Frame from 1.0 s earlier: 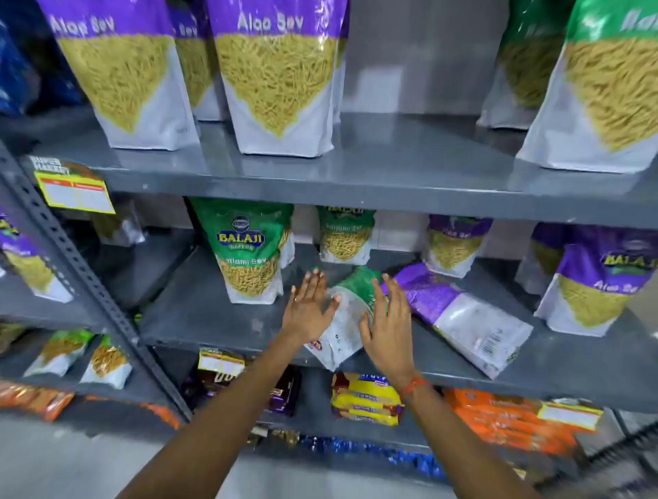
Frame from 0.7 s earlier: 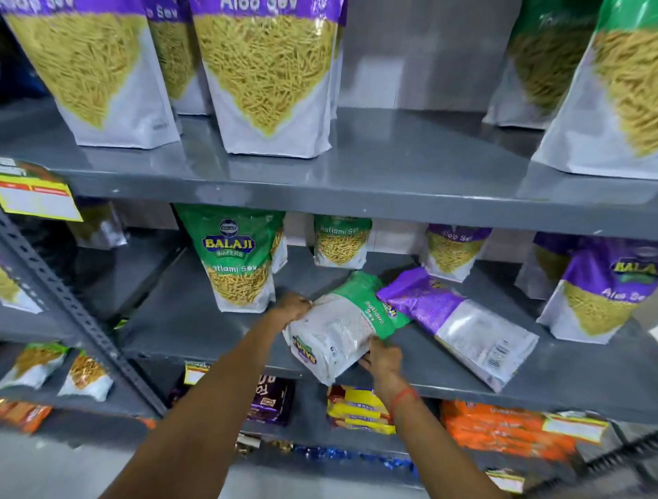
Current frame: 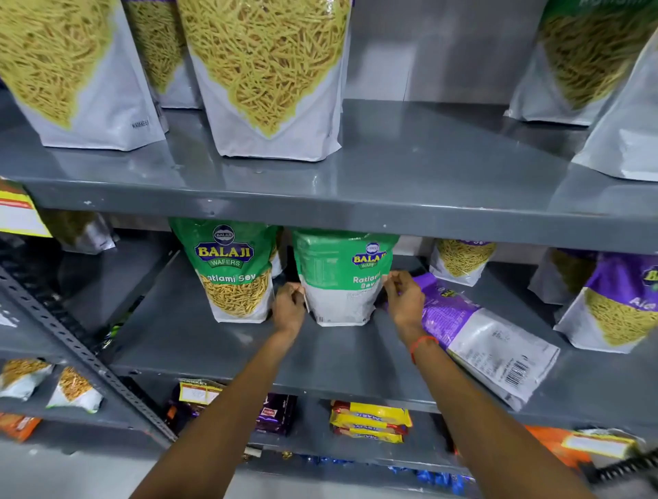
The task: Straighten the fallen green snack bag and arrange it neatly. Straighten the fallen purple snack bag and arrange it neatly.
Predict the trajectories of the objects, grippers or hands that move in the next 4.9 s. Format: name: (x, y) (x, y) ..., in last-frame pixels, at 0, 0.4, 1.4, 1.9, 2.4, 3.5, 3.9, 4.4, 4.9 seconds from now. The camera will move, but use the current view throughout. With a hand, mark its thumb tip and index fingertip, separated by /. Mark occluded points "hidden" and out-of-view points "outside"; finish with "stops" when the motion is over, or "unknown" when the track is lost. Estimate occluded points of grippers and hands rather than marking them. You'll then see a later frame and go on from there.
purple Aloo Sev snack bag: (483, 340) (483, 340) (483, 340) (473, 335) (472, 330) (504, 297) (484, 292) (499, 281) (499, 281)
left hand: (296, 295)/(299, 294) (356, 320)/(329, 301) (325, 300)/(318, 291) (451, 340)/(419, 323) (459, 357)/(463, 360) (524, 336)/(481, 310) (460, 314)/(455, 303) (532, 322)/(514, 285) (597, 341)/(574, 315)
right hand: (389, 280)/(387, 281) (384, 310)/(372, 300) (365, 313)/(374, 289) (462, 323)/(465, 303) (520, 329)/(510, 331) (521, 352)/(526, 350) (501, 333)/(511, 300) (552, 324)/(568, 287) (640, 336)/(641, 318)

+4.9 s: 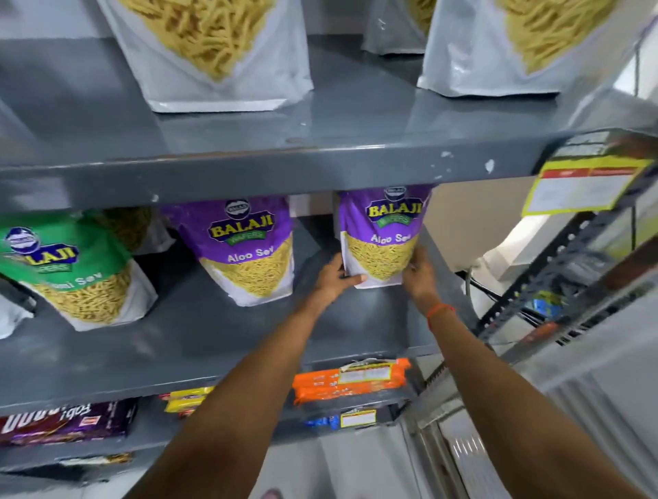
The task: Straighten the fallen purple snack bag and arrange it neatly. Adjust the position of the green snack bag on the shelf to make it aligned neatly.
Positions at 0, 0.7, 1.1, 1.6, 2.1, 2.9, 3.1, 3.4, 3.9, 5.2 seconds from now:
green Ratlami Sev snack bag: (70, 268) (70, 268) (70, 268) (70, 268) (70, 268) (70, 268) (70, 268) (93, 253) (67, 313) (95, 311)
purple Aloo Sev snack bag: (241, 245) (241, 245) (241, 245) (252, 247) (260, 283) (248, 292) stops
purple Aloo Sev snack bag: (382, 233) (419, 270) (434, 272) (434, 272) (434, 272) (434, 272) (434, 272) (434, 272) (434, 272) hidden
left hand: (363, 281)/(352, 258) (399, 338)/(382, 311) (298, 285)/(241, 255) (248, 302)/(232, 278) (249, 359)/(238, 341) (135, 339)/(97, 305) (91, 331)/(23, 304) (78, 330)/(78, 320) (38, 392)/(43, 371) outside
right hand: (405, 267)/(409, 250) (447, 326)/(452, 294) (350, 306)/(350, 267) (293, 292)/(290, 275) (309, 342)/(302, 323) (165, 355)/(150, 327) (126, 327)/(124, 293) (122, 318)/(142, 289) (102, 386)/(117, 347) outside

